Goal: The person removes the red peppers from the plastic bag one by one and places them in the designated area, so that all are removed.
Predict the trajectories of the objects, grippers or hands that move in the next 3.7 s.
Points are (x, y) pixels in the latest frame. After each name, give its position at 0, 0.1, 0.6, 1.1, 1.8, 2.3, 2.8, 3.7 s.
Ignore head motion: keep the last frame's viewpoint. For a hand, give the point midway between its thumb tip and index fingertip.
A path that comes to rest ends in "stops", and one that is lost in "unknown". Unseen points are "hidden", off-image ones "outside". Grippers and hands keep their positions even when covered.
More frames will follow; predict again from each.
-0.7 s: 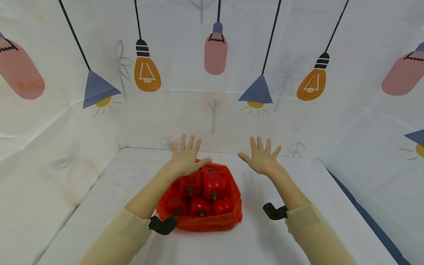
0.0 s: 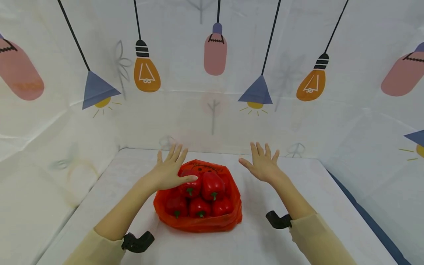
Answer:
red bell pepper: (213, 186) (213, 186) (213, 186) (213, 186) (213, 186) (213, 186) (210, 185) (212, 173)
left hand: (191, 163) (189, 167) (177, 181) (174, 194) (172, 200) unknown

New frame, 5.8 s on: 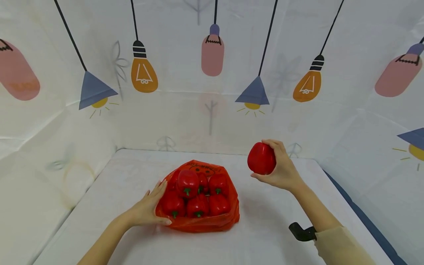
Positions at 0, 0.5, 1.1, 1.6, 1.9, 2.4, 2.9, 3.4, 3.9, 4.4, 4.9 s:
red bell pepper: (261, 158) (273, 161) (272, 164) (260, 171) (254, 175) (249, 173) stops
right hand: (259, 160) (272, 163) (271, 164) (258, 172) (252, 176) (246, 174) (246, 174) (249, 172) (244, 166) (226, 164) (208, 164)

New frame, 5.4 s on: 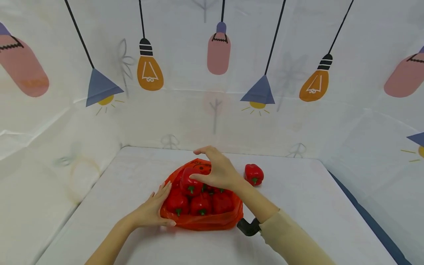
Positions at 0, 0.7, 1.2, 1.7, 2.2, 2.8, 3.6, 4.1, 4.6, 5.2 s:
red bell pepper: (191, 182) (191, 182) (191, 182) (192, 179) (197, 173) (203, 168) (221, 164) (236, 164) (252, 165) (269, 169)
right hand: (193, 166) (187, 167) (187, 173) (187, 177) (192, 172) (198, 169) (216, 163) (232, 163) (249, 165) (267, 169)

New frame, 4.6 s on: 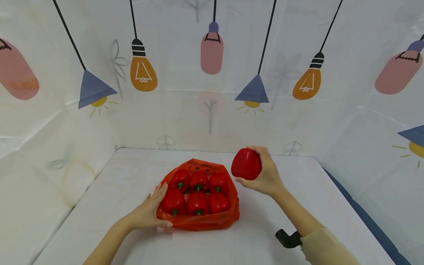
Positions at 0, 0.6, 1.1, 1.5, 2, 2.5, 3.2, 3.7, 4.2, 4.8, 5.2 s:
red bell pepper: (246, 164) (264, 168) (272, 170) (273, 172) (260, 188) (254, 195) (253, 194) stops
right hand: (244, 164) (261, 167) (270, 170) (270, 172) (258, 191) (252, 196) (252, 193) (257, 183) (256, 175) (240, 176) (226, 178)

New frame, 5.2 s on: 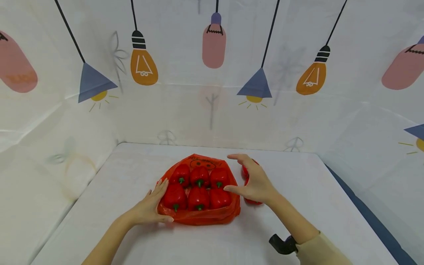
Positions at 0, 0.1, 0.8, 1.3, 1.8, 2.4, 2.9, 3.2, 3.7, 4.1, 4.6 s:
red bell pepper: (220, 198) (220, 198) (220, 198) (220, 198) (217, 201) (218, 197) (219, 183) (220, 177) (224, 174) (236, 174) (253, 178)
right hand: (227, 174) (223, 176) (212, 187) (213, 198) (211, 204) (212, 200) (214, 185) (215, 178) (221, 176) (233, 176) (249, 179)

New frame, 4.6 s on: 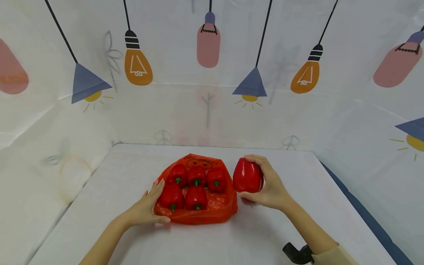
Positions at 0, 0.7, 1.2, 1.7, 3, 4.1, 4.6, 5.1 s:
red bell pepper: (247, 177) (260, 183) (266, 189) (258, 214) (256, 217) stops
right hand: (244, 178) (258, 184) (263, 191) (254, 218) (251, 215) (231, 193) (208, 182) (197, 177)

